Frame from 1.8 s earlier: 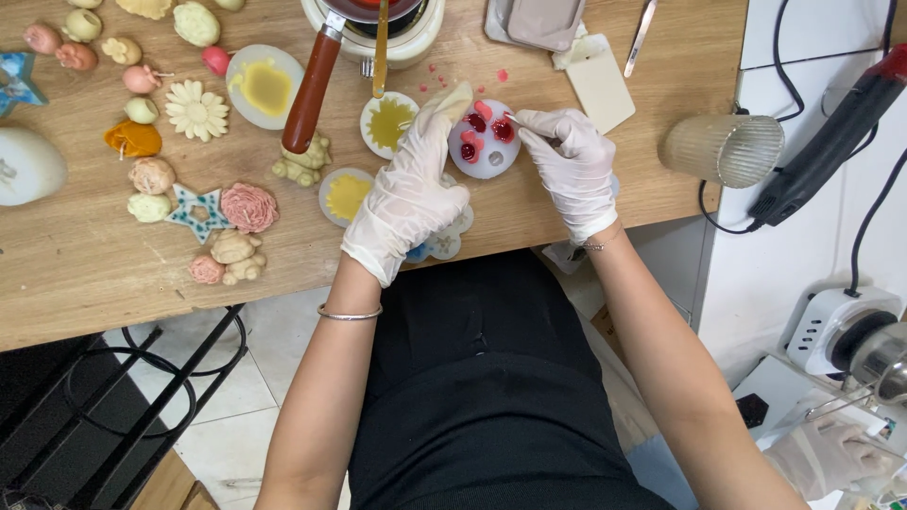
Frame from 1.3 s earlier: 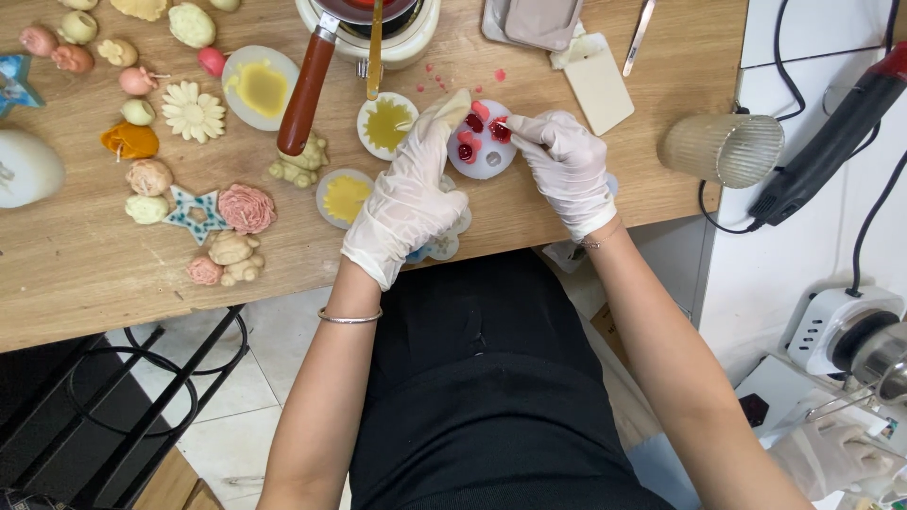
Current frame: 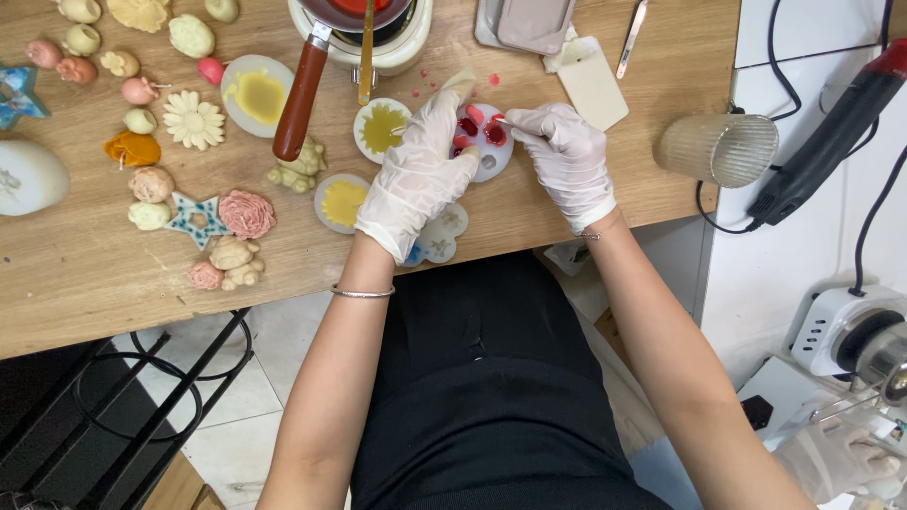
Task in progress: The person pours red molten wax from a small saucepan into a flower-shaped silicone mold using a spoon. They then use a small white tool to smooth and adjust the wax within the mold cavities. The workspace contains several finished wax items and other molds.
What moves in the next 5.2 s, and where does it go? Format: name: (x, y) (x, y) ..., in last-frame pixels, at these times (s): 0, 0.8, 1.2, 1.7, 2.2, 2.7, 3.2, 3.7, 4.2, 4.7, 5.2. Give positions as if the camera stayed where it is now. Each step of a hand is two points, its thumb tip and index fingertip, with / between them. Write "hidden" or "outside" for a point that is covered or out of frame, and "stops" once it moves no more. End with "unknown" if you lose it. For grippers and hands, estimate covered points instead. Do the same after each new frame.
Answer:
small white scraper tool: (505, 123) (502, 95) (437, 35) (349, 1) (503, 52) (507, 123) (521, 122) (513, 121) (497, 135) (497, 131) (490, 124)
pink-red wax scrap: (475, 113) (491, 88) (419, 28) hidden hidden hidden hidden hidden hidden hidden hidden
left hand: (471, 149)/(467, 82) (472, 101)/(475, 88) (399, 180)/(404, 130) (298, 50)/outside (249, 98)/(227, 25) (440, 181)/(446, 142) outside outside (444, 185)/(424, 146) (451, 134)/(464, 91) (454, 139)/(468, 98)
right hand: (510, 132)/(519, 127) (508, 116)/(513, 100) (459, 47)/(469, 38) (364, 27)/(356, 3) (523, 59)/(534, 48) (514, 129)/(513, 118) (534, 129)/(538, 122) (532, 127)/(533, 118) (516, 145)/(500, 137) (512, 144)/(495, 132) (511, 140)/(484, 125)

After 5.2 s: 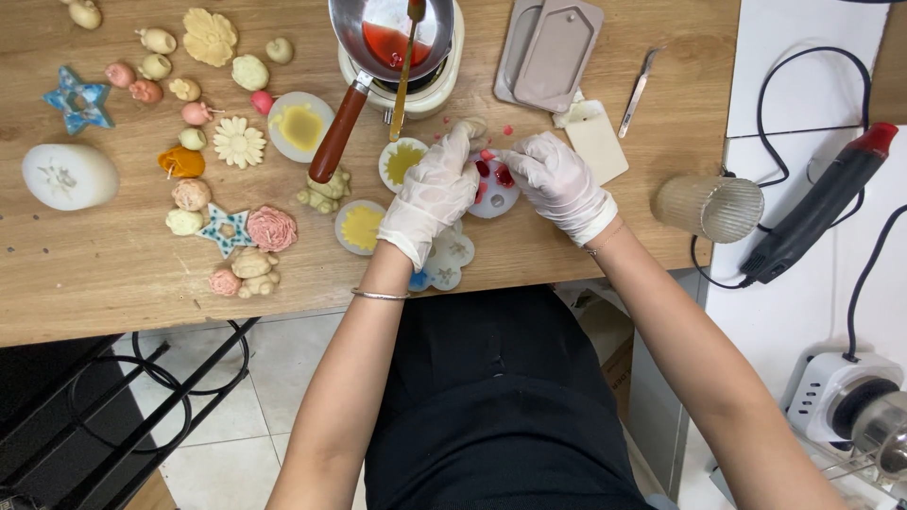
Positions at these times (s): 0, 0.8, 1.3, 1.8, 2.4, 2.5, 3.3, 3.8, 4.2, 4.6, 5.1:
small white scraper tool: (497, 153) (504, 151) (534, 147) (504, 166) (489, 150) (486, 148) (471, 140) (524, 118) (510, 209) (506, 201) (502, 193)
left hand: (465, 165)/(480, 130) (498, 160)/(487, 126) (362, 26)/outside (469, 221)/(455, 174) (467, 170)/(464, 138) (467, 170)/(464, 140) (467, 166)/(454, 120) (395, 37)/(382, 14) (475, 217)/(475, 188) (469, 188)/(475, 148) (467, 183)/(470, 147)
right hand: (515, 168)/(492, 153) (526, 172)/(508, 154) (548, 154)/(553, 147) (517, 169)/(514, 157) (502, 146)/(500, 140) (496, 148)/(499, 139) (484, 149)/(473, 132) (537, 125)/(541, 125) (512, 212)/(514, 207) (510, 204)/(513, 206) (511, 194)/(511, 196)

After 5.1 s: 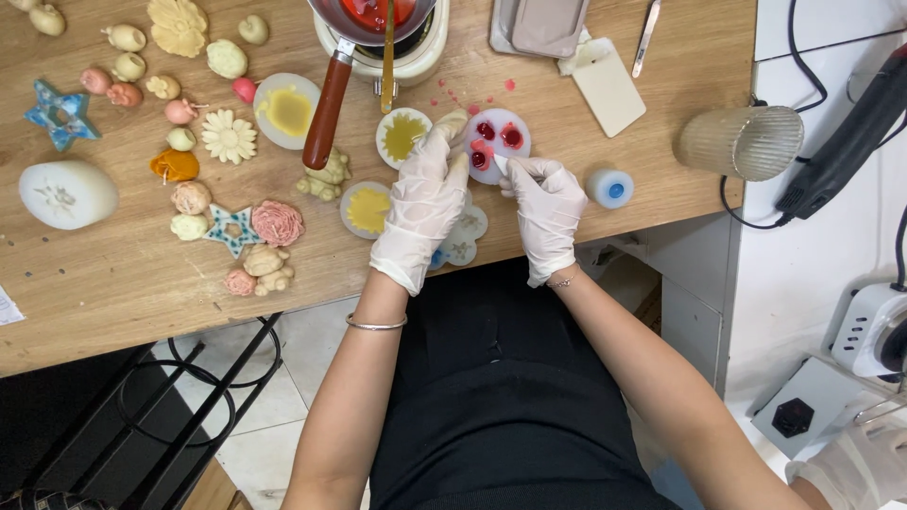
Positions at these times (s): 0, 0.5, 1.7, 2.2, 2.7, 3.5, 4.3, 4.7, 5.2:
small white scraper tool: (502, 163) (490, 156) (485, 156) (486, 158) (494, 156) outside (546, 84) (510, 120) (498, 120)
small saucepan with wooden handle: (373, 13) (373, 13) (373, 13) (373, 13) (373, 13) (373, 13) (373, 15) (368, 31) (361, 49)
long gold spoon: (388, 51) (388, 51) (388, 51) (388, 51) (388, 51) (356, 20) (371, 8) hidden hidden
left hand: (462, 158)/(460, 118) (458, 157)/(456, 119) (477, 161)/(472, 139) (477, 163)/(461, 127) (481, 160)/(457, 127) outside (347, 0)/outside (283, 18)/(288, 19) (434, 185)/(408, 128)
right hand: (511, 163)/(511, 165) (498, 154)/(500, 155) (490, 152)/(494, 155) (489, 156)/(494, 159) (510, 154)/(510, 152) outside (563, 85)/(568, 74) (523, 112)/(521, 110) (512, 108)/(512, 107)

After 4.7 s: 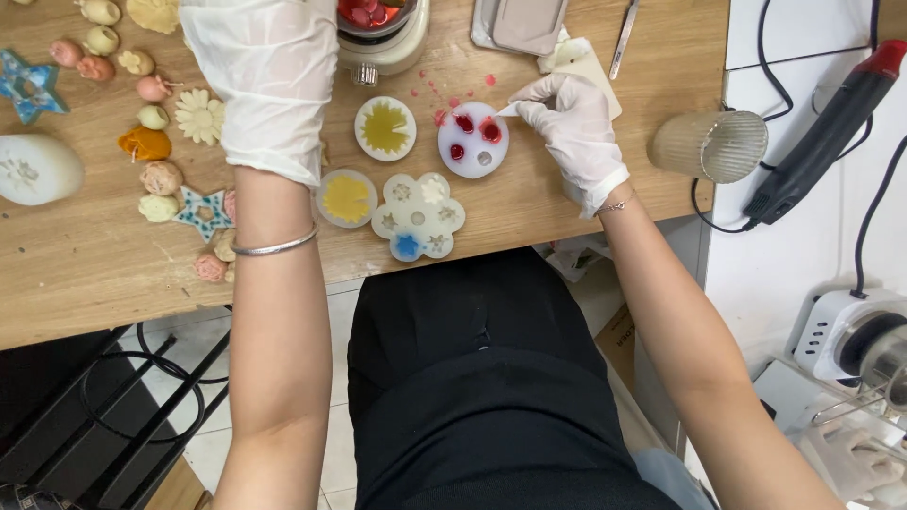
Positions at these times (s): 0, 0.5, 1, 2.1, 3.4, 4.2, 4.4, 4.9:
small white scraper tool: (509, 111) (497, 110) (495, 112) (504, 111) (493, 124) (490, 122) (494, 128) (519, 121)
left hand: outside (432, 163)/(410, 101) (419, 181)/(399, 140) (414, 193)/(396, 159) (488, 167)/(442, 89) (489, 163)/(443, 83) (488, 163)/(442, 82) (496, 157)/(447, 76)
right hand: (522, 103)/(520, 101) (512, 99)/(512, 98) (504, 103)/(506, 103) (518, 99)/(519, 99) (504, 113)/(501, 114) (499, 113)/(493, 114) (500, 120)/(496, 119) (528, 116)/(525, 112)

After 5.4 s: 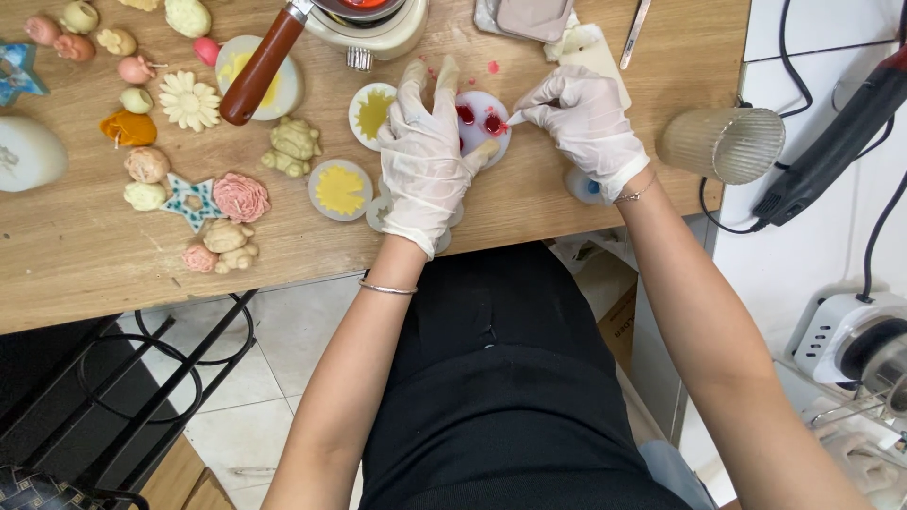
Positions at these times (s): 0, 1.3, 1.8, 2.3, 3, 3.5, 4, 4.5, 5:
small white scraper tool: (516, 118) (478, 55) outside outside (497, 117) (478, 108) (468, 106) (490, 102) (495, 113)
red wax shaving: (506, 126) (459, 60) hidden hidden hidden hidden hidden hidden hidden
left hand: (493, 149)/(446, 60) (464, 160)/(419, 93) (376, 42)/outside outside (469, 169)/(414, 83) (478, 164)/(423, 84) (480, 164)/(422, 87) (483, 167)/(425, 90) (479, 166)/(426, 95)
right hand: (525, 112)/(524, 109) (482, 56)/(488, 41) outside (510, 2)/outside (502, 117)/(511, 116) (487, 103)/(497, 102) (484, 99)/(486, 96) (507, 97)/(513, 96) (510, 106)/(515, 105)

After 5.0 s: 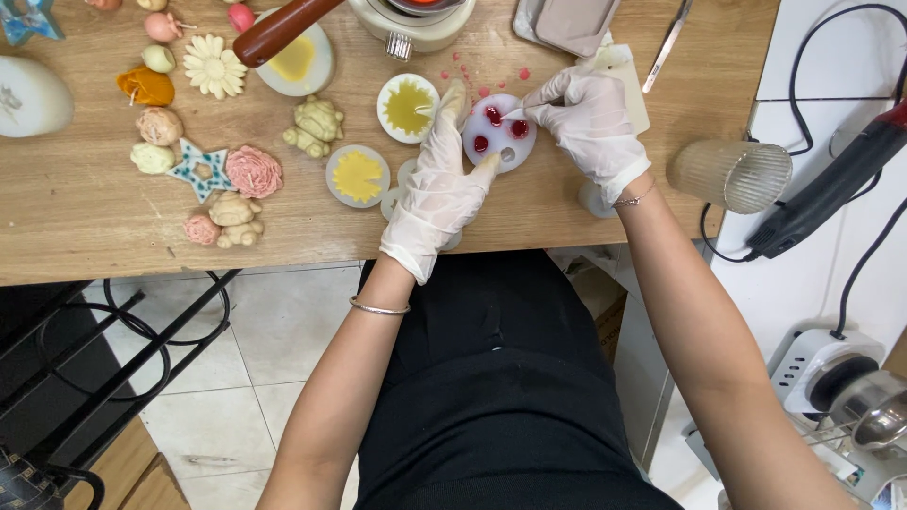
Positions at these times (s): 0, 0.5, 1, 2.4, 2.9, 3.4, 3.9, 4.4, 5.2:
small white scraper tool: (514, 113) (486, 102) (482, 104) outside (550, 79) (496, 85) (485, 87) (487, 83) (516, 82)
right hand: (530, 108)/(534, 107) (498, 94)/(500, 92) (487, 100)/(491, 96) outside (550, 81)/(561, 88) (509, 86)/(512, 80) (497, 84)/(496, 75) (498, 86)/(501, 72) (517, 86)/(531, 87)

